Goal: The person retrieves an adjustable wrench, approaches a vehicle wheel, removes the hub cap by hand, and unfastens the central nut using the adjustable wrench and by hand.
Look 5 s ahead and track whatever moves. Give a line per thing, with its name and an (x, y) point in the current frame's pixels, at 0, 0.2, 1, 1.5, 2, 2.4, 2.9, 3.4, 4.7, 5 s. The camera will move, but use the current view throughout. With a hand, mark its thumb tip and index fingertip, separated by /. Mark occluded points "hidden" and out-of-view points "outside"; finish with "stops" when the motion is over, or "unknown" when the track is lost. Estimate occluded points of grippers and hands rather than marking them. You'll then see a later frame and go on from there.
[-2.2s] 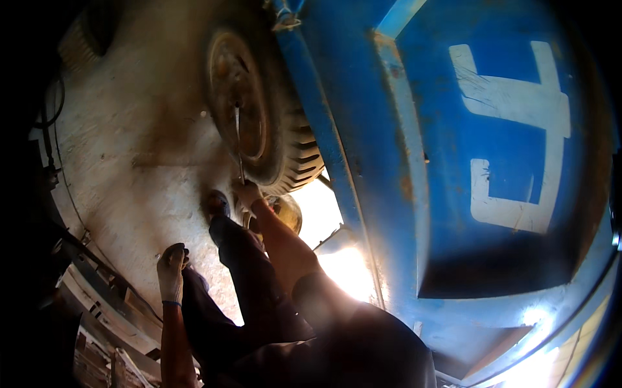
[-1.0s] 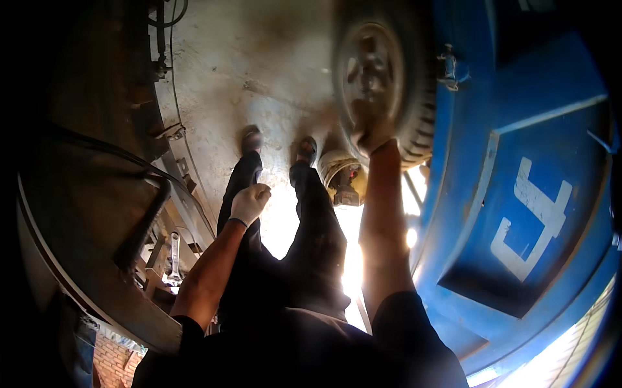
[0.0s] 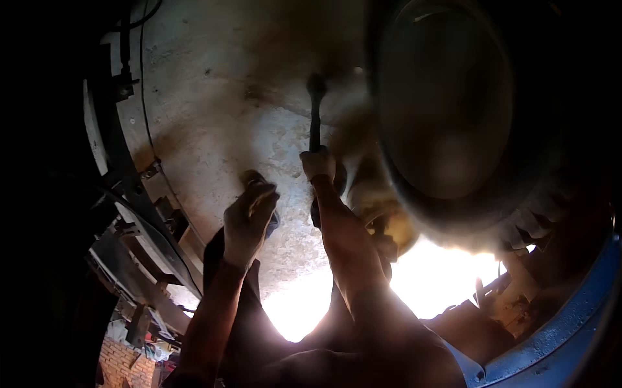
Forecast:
metal axle nut: (436, 104) (436, 104) (430, 85) (431, 85) (429, 85) (429, 87) (432, 93) hidden (430, 93) (429, 93)
left hand: (271, 199)/(271, 189) (347, 134)/(346, 123) (425, 82)/(423, 64) (432, 71)/(425, 61) (429, 68)/(420, 62) (430, 70)/(421, 63) (435, 84)/(432, 65) (435, 93)/(433, 67) stops
right hand: (306, 155)/(313, 153) (306, 157)/(314, 152) (423, 214)/(438, 204) (507, 237)/(524, 250) (503, 238)/(519, 250) (503, 238)/(519, 252) (503, 241)/(519, 254) (504, 241)/(518, 254) (502, 248)/(518, 255) (503, 247)/(520, 255)

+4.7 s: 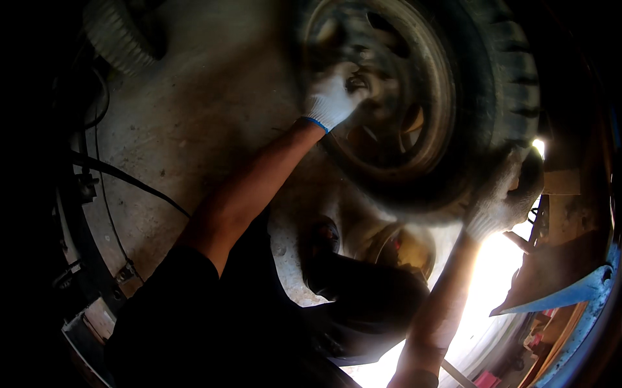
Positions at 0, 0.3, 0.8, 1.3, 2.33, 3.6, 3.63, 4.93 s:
left hand: (368, 87)/(347, 68) (365, 85)/(349, 71) (360, 82)/(350, 83) (345, 83)/(341, 91) (369, 92)/(354, 80) (364, 76)/(349, 82) (360, 74)/(352, 85) (367, 86)/(349, 73)
right hand: (517, 151)/(536, 151) (517, 149)/(537, 150) (530, 170)/(543, 166) (372, 274)/(397, 263) (417, 238)/(444, 217) (505, 137)/(539, 146) stops

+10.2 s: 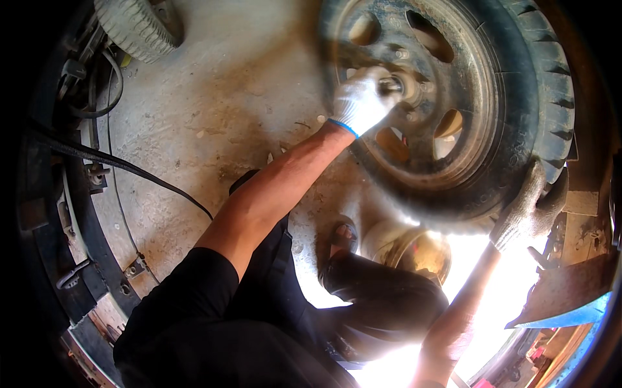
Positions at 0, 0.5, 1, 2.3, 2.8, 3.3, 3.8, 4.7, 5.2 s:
left hand: (399, 96)/(386, 78) (394, 93)/(381, 77) (396, 86)/(379, 83) (397, 92)/(383, 79) (399, 97)/(387, 75) (403, 92)/(388, 73) (399, 89)/(375, 80) (400, 99)/(381, 74) (397, 90)/(373, 74)

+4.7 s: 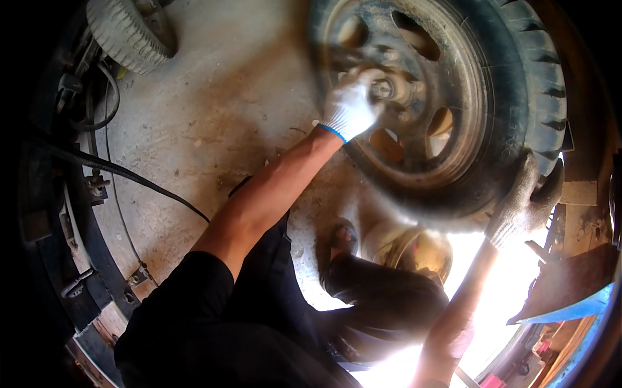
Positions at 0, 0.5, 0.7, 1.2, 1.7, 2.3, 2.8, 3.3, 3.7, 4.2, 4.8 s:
left hand: (391, 100)/(371, 75) (387, 91)/(363, 76) (393, 100)/(375, 70) (388, 92)/(366, 72) (388, 105)/(368, 76) (387, 86)/(364, 71) (387, 91)/(371, 90) (386, 85)/(366, 93) (392, 93)/(370, 74) (390, 85)/(371, 84) (396, 85)/(375, 88)

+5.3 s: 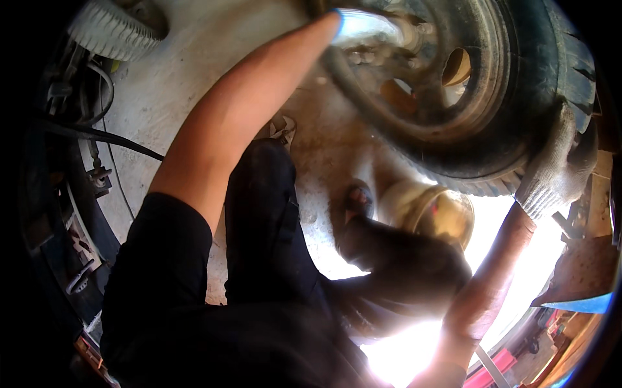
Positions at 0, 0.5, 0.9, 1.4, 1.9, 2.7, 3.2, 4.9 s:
left hand: (399, 39)/(394, 47) (399, 49)/(382, 51) (387, 66)/(367, 58) (290, 91)/(284, 88) (294, 94)/(294, 90) (346, 105)/(345, 103) (290, 76)/(290, 74) (288, 73)/(290, 73)
right hand: (558, 103)/(582, 120) (554, 100)/(584, 123) (556, 104)/(586, 127) (561, 107)/(587, 128) (566, 123)/(593, 138) (560, 119)/(589, 134) (573, 122)/(591, 125) (389, 137)/(394, 111)

